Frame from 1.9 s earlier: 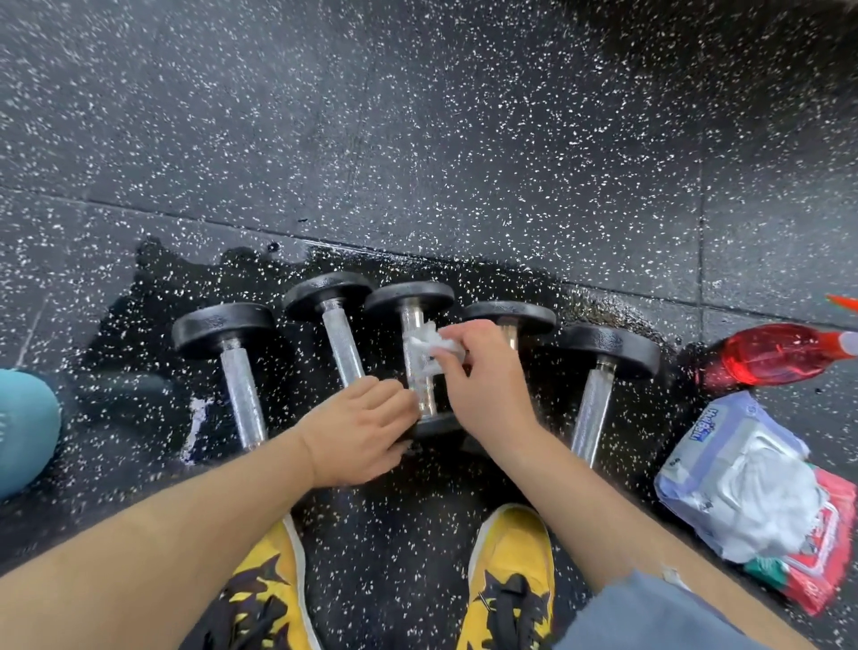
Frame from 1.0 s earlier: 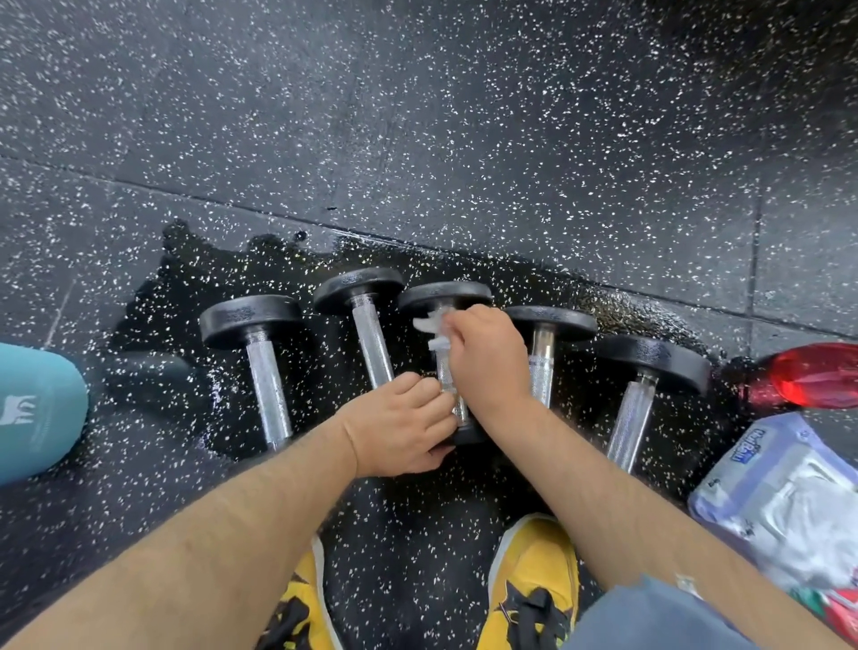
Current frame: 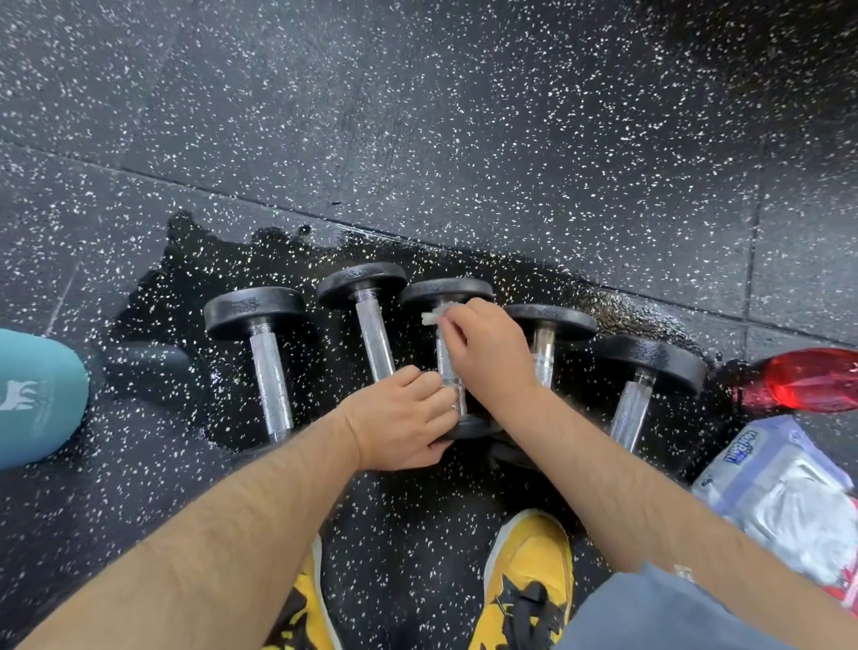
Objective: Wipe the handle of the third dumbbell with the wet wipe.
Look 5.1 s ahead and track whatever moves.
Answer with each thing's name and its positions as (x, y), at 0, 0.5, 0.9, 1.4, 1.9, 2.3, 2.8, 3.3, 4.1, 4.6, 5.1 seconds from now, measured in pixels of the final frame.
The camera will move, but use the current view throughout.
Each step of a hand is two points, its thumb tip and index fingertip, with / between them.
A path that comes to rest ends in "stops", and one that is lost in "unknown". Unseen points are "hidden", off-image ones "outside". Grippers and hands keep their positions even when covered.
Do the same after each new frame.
white wet wipe: (436, 316) (429, 315) (451, 316) (444, 329) (433, 324) (427, 337) (437, 345) (428, 344) (446, 331) (453, 356) (438, 353)
right hand: (449, 316)/(455, 331) (443, 314)/(443, 318) (457, 317)/(459, 318) (448, 328)/(450, 335) (448, 321)/(445, 323) (437, 330)/(430, 334) (445, 337)/(438, 340) (440, 338)/(433, 339) (452, 329)/(467, 328) (462, 351)/(464, 359) (449, 348)/(455, 350)

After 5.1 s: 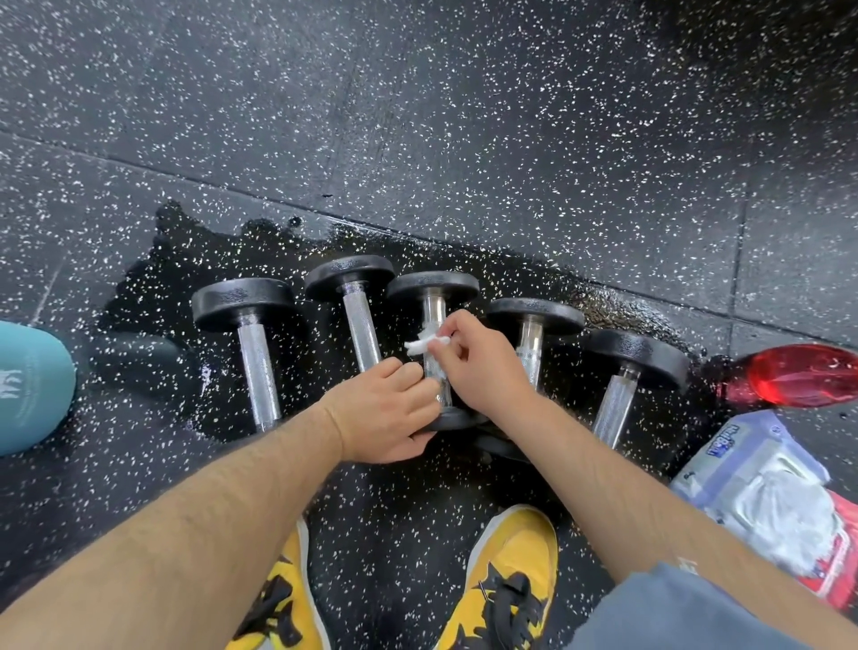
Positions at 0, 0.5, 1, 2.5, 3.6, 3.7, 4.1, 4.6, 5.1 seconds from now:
white wet wipe: (425, 346) (428, 360) (431, 365) (443, 356) (435, 367) (443, 375) (451, 364) (441, 392) (439, 397)
right hand: (435, 341)/(442, 343) (425, 360)/(422, 360) (434, 367)/(443, 367) (450, 349)/(451, 350) (442, 365)/(442, 365) (444, 372)/(448, 368) (463, 365)/(462, 362) (438, 389)/(441, 399) (444, 394)/(433, 399)

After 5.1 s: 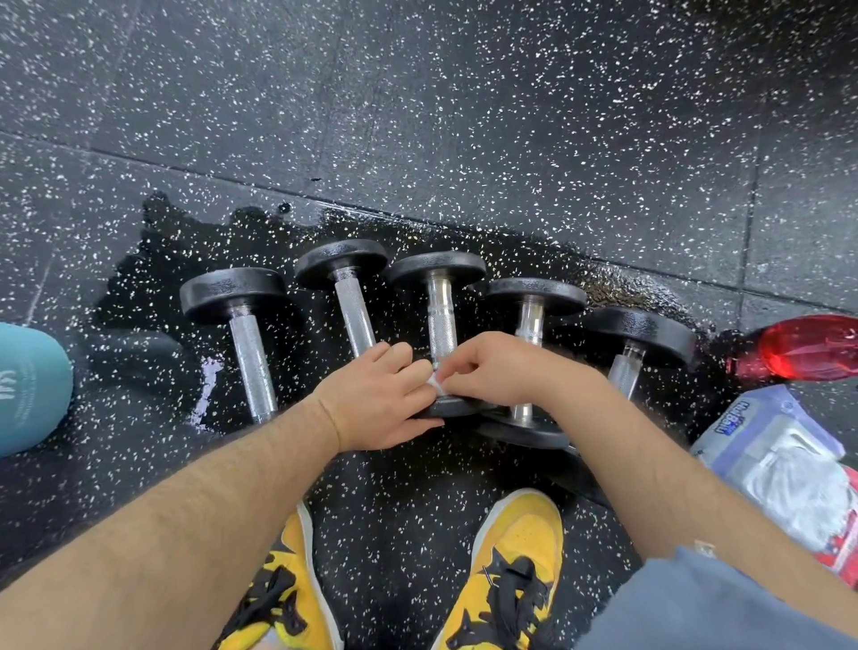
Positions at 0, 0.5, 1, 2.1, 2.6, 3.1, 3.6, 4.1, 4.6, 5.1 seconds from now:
white wet wipe: (437, 382) (451, 373) (442, 371) (475, 325) (450, 319) (439, 340) (437, 306) (427, 304) (420, 308) (422, 299)
right hand: (443, 378)/(432, 385) (477, 373)/(460, 367) (434, 383)/(462, 369) (469, 319)/(475, 306) (433, 326)/(460, 333) (420, 331)/(425, 337) (451, 311)/(452, 314) (450, 276)/(451, 316) (427, 304)/(441, 320) (437, 284)/(444, 312)

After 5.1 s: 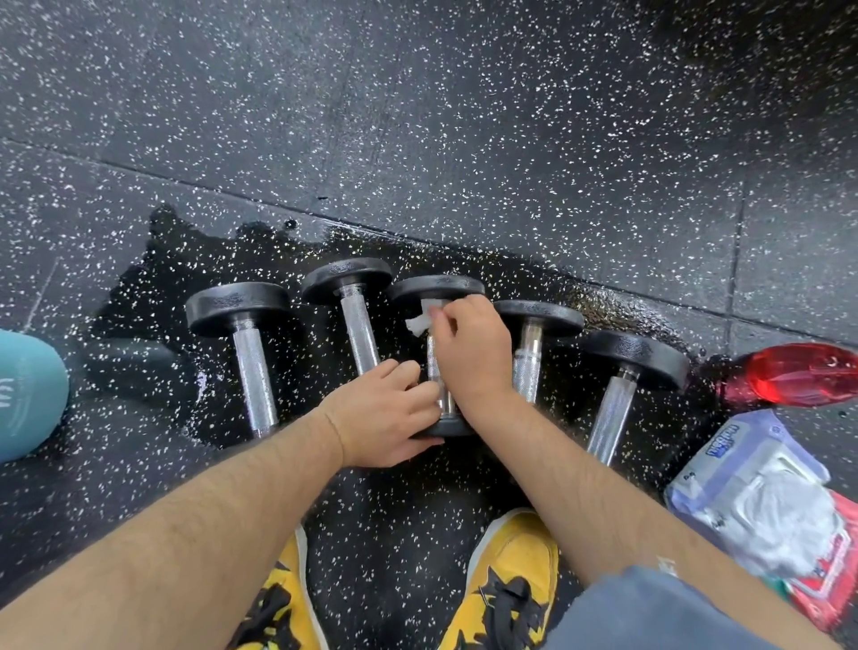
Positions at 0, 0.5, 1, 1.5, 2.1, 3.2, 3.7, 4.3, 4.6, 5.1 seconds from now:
white wet wipe: (424, 319) (423, 316) (428, 322) (437, 343) (447, 343) (423, 352) (425, 352) (432, 364) (429, 359) (449, 331)
right hand: (439, 304)/(445, 332) (428, 310)/(434, 333) (446, 321)/(452, 345) (457, 333)/(450, 348) (464, 335)/(453, 343) (431, 356)/(427, 353) (429, 348)/(432, 355) (439, 368)/(450, 376) (447, 356)/(456, 367) (460, 335)/(457, 339)

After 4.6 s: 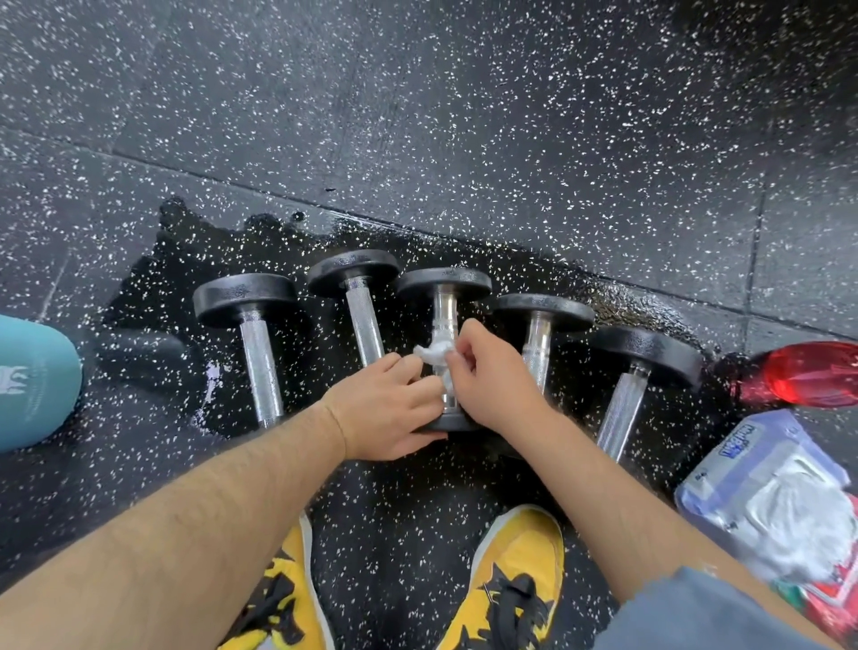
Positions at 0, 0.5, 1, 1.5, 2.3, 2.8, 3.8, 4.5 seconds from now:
white wet wipe: (434, 352) (455, 324) (460, 344) (456, 353) (443, 358) (430, 368) (436, 334) (456, 352)
right hand: (453, 349)/(461, 361) (466, 328)/(463, 332) (466, 347)/(460, 348) (471, 364)/(460, 359) (446, 355)/(453, 365) (427, 359)/(421, 363) (440, 321)/(455, 332) (459, 347)/(473, 361)

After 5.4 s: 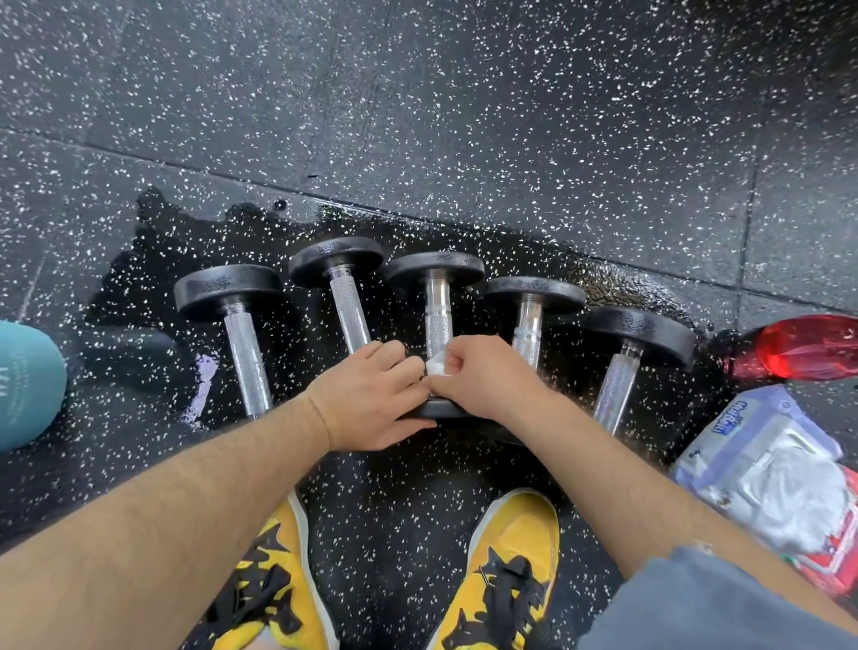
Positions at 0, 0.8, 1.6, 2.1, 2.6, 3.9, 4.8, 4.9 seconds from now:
white wet wipe: (437, 365) (442, 370) (437, 346) (444, 335) (436, 344) (418, 296) (421, 306) (423, 310)
right hand: (426, 379)/(455, 379) (434, 380)/(466, 380) (429, 332)/(458, 336) (442, 328)/(475, 343) (423, 332)/(450, 353) (451, 323)/(447, 312) (434, 314)/(435, 316) (433, 336)/(432, 341)

